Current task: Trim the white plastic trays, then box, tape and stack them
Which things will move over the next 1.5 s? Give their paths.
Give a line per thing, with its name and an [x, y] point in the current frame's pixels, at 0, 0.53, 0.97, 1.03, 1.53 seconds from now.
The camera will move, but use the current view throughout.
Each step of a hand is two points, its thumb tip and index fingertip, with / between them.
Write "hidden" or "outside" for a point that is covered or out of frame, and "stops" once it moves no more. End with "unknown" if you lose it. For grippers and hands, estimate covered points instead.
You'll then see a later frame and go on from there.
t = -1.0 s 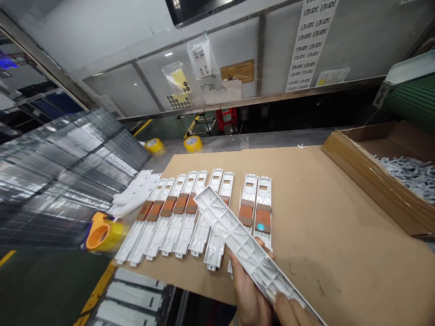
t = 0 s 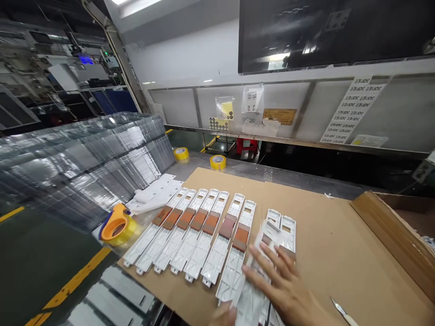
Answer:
long white plastic tray: [254, 279] [252, 262] [252, 266] [253, 267] [262, 276]
orange-brown taped block: [269, 251] [267, 249] [277, 235] [274, 248] [265, 283]
left hand: [224, 288]/[250, 303] [243, 259]/[263, 281] [242, 260]/[263, 276] [243, 262]/[261, 272] [258, 295]/[266, 265]
right hand: [268, 279]/[250, 262] [262, 257]/[267, 247] [275, 247]/[268, 228] [275, 261]/[267, 231] [272, 303]/[264, 258]

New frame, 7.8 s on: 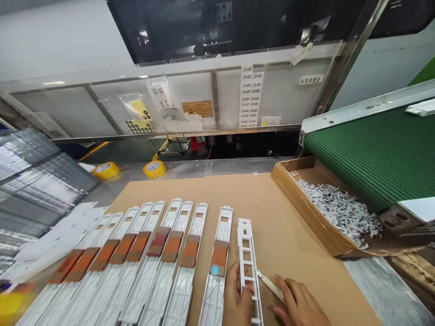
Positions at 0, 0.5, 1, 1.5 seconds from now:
trimming knife with pale handle: hidden [295, 263] [264, 256] [261, 257]
white plastic panel with cutouts: [249, 272] [252, 280] [252, 276] [252, 273]
left hand: [248, 282]/[243, 260] [252, 307]/[248, 274] [259, 299]/[262, 284] [256, 291]/[262, 284]

